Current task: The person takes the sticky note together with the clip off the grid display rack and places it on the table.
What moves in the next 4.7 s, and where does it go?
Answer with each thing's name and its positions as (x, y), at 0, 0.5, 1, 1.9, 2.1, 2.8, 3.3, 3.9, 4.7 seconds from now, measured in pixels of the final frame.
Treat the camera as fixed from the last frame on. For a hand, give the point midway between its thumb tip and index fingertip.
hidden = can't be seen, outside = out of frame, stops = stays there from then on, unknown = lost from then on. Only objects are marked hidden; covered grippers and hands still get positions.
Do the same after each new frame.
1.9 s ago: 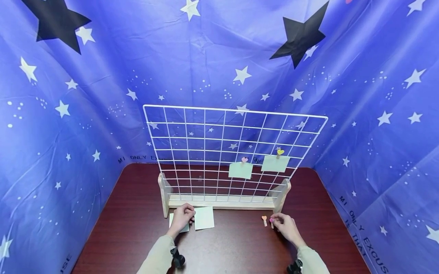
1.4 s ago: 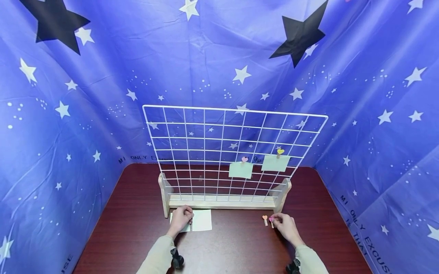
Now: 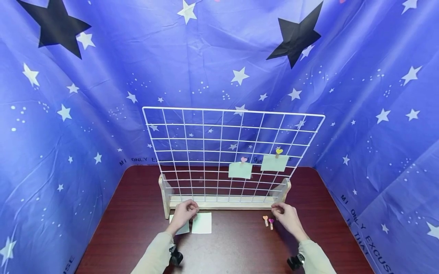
left hand: (200, 210) (205, 203) (210, 199) (216, 192) (219, 188) (226, 177) (231, 170) stops
right hand: (276, 210) (272, 199) (265, 190) (255, 180) (254, 176) (253, 166) (248, 162) stops

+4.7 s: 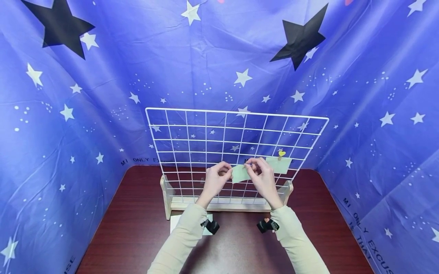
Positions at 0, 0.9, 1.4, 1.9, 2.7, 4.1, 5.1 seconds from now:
pale green sticky note: (240, 174) (240, 179) (235, 183) (229, 189) (221, 192) (206, 196) (195, 202)
wooden clip with light pink heart: (246, 164) (249, 168) (250, 174) (251, 181) (256, 191) hidden (281, 210)
left hand: (236, 170) (232, 174) (226, 179) (221, 183) (213, 188) (198, 191) (186, 198)
right hand: (250, 165) (254, 169) (256, 174) (256, 183) (261, 191) unknown

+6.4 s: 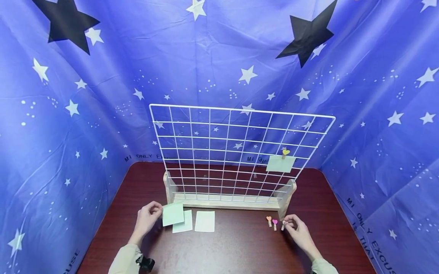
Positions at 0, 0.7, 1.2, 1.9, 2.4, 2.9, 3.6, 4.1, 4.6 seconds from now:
pale green sticky note: (173, 214) (163, 220) (155, 220) (153, 221) stops
left hand: (164, 210) (155, 214) (147, 215) (144, 216) (142, 214) (141, 214) (140, 217) (144, 214) (148, 203)
right hand: (288, 224) (285, 225) (287, 224) (293, 214) (298, 205) (301, 197) (298, 184) (296, 178) (294, 174)

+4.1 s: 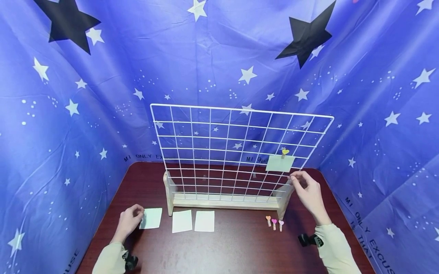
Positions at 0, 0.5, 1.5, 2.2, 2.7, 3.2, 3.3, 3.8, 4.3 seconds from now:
left hand: (144, 214) (148, 203) (158, 191) (163, 187) (169, 187) (178, 188) (180, 188) (189, 187) (195, 187)
right hand: (295, 178) (294, 174) (291, 165) (293, 156) (290, 153) stops

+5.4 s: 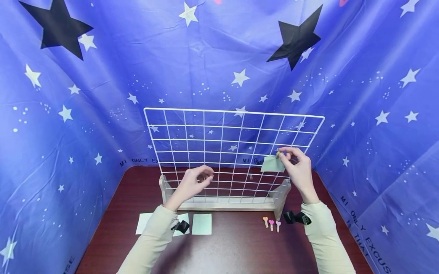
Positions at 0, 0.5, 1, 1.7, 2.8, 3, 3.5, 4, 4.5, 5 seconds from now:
pale green sticky note: (273, 164) (273, 164) (273, 164) (273, 164) (275, 164) (275, 164) (275, 168) (273, 173) (264, 181) (260, 199)
left hand: (216, 177) (232, 176) (256, 170) (267, 164) (270, 162) (269, 162) (269, 162) (267, 166) (258, 175) (255, 192)

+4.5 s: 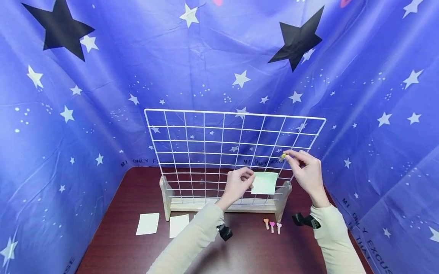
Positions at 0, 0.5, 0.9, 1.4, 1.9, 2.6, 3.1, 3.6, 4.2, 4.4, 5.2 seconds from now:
pale green sticky note: (264, 183) (260, 201) (255, 207) (253, 210) (252, 213) (246, 215) (241, 219) (236, 222) (231, 223) (230, 223) (227, 224)
wooden clip with yellow heart: (283, 158) (282, 161) (285, 168) (288, 174) (292, 180) (294, 188) (295, 196) (297, 204) (295, 215) (295, 219) (287, 228)
left hand: (259, 177) (255, 194) (251, 200) (248, 203) (247, 206) (241, 209) (236, 213) (231, 216) (226, 217) (225, 217) (220, 218)
right hand: (289, 156) (289, 161) (290, 167) (292, 174) (296, 180) (298, 189) (299, 198) (301, 206) (299, 216) (298, 219) (291, 228)

